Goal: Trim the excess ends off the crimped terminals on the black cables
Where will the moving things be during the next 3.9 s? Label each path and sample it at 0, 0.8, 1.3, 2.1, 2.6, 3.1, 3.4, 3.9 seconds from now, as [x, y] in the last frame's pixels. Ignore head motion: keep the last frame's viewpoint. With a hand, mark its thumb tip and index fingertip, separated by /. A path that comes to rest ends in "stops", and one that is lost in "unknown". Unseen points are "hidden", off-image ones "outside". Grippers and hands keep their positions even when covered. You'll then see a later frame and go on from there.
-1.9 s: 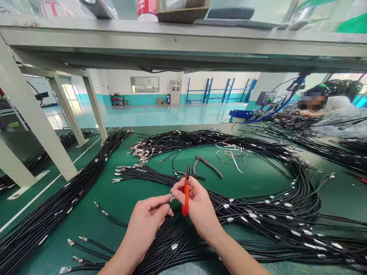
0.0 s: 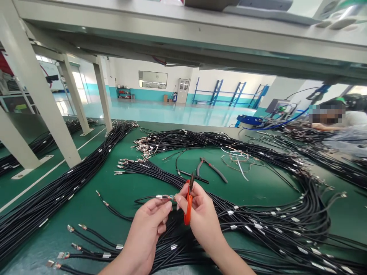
orange-handled scissors: [189, 200] [189, 210] [189, 212] [189, 212] [188, 212] [187, 211] [187, 202] [188, 196]
left hand: [173, 200]/[175, 204] [174, 207]/[173, 209] [174, 208]/[175, 206] [172, 207]/[172, 210] [171, 206]/[172, 210] [171, 203]/[170, 210] [169, 200]/[169, 205] [171, 206]/[175, 208]
right hand: [174, 194]/[183, 196] [177, 225]/[188, 210] [175, 217]/[189, 211] [176, 215]/[189, 210] [175, 215]/[189, 211] [174, 216]/[189, 212] [174, 203]/[185, 203] [174, 196]/[180, 194]

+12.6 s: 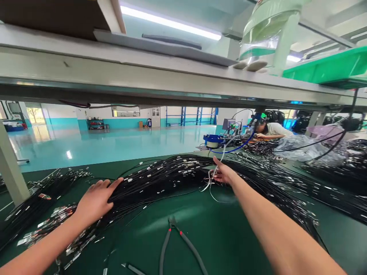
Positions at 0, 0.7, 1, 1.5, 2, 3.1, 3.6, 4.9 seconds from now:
large bundle of black cables: [181, 171] [162, 194] [144, 216] stops
left hand: [108, 201]/[122, 180] [79, 232]/[93, 201] unknown

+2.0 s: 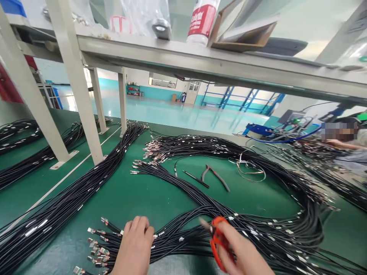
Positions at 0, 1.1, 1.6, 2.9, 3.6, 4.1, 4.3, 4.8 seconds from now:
orange-handled scissors: [217, 238] [166, 195] [188, 185] [190, 188] [189, 190] [188, 189] [189, 190] [184, 188]
black cable with crimped terminal: hidden [148, 184] [152, 185] [169, 191] [168, 191] [167, 188] [166, 187] [163, 188]
left hand: [147, 231]/[152, 236] [142, 170]/[144, 171] [157, 173]/[158, 171] [171, 192]/[177, 188] [170, 189]/[175, 188] [168, 187]/[171, 185] [179, 195]/[180, 197] [173, 188]/[174, 193]
right hand: [221, 240]/[212, 236] [169, 197]/[166, 197] [178, 180]/[184, 182] [179, 184]/[185, 186] stops

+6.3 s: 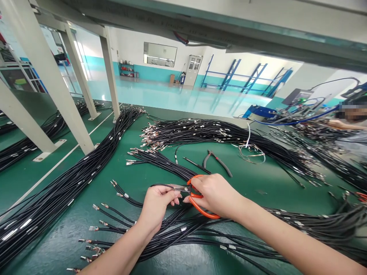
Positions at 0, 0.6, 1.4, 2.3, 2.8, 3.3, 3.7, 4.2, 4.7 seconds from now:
orange-handled scissors: [196, 196] [195, 195] [194, 189] [190, 196] [193, 195] [199, 199] [203, 196] [200, 193] [199, 196]
left hand: [181, 191]/[183, 195] [181, 190]/[183, 194] [174, 181]/[178, 187] [172, 179]/[175, 191] [172, 179]/[175, 191] [176, 182]/[179, 194] [181, 186]/[184, 198] [183, 190]/[183, 195] [185, 195]/[185, 199]
right hand: [186, 198]/[198, 192] [186, 198]/[199, 193] [178, 184]/[184, 190] [176, 191]/[177, 193] [177, 191]/[180, 190] [188, 201]/[201, 201] [188, 188]/[192, 195] [185, 187]/[188, 194] [198, 194]/[197, 194]

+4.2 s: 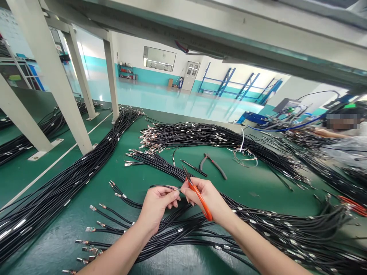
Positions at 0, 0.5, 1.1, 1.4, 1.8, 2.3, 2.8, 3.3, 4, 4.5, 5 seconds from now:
orange-handled scissors: [197, 194] [195, 197] [195, 197] [195, 197] [195, 197] [196, 196] [196, 196] [201, 192] [196, 192] [193, 187] [243, 230]
black cable with crimped terminal: [163, 186] [162, 188] [163, 188] [163, 188] [162, 188] [163, 188] [163, 188] [164, 184] [168, 189] [168, 187] [130, 173]
left hand: [181, 191]/[181, 196] [183, 196]/[183, 200] [183, 197]/[184, 200] [182, 198]/[184, 201] [183, 198]/[184, 200] [184, 198]/[185, 200] [185, 198]/[186, 204] [178, 188]/[178, 195] [175, 189]/[181, 188] [174, 187]/[178, 189] [140, 166]/[136, 154]
right hand: [183, 188]/[186, 195] [195, 195]/[194, 196] [195, 196]/[194, 196] [194, 195]/[194, 196] [195, 195]/[195, 196] [196, 195]/[196, 196] [197, 196]/[195, 197] [182, 187]/[186, 193] [180, 182]/[188, 195] [178, 179]/[187, 191] [228, 225]/[236, 229]

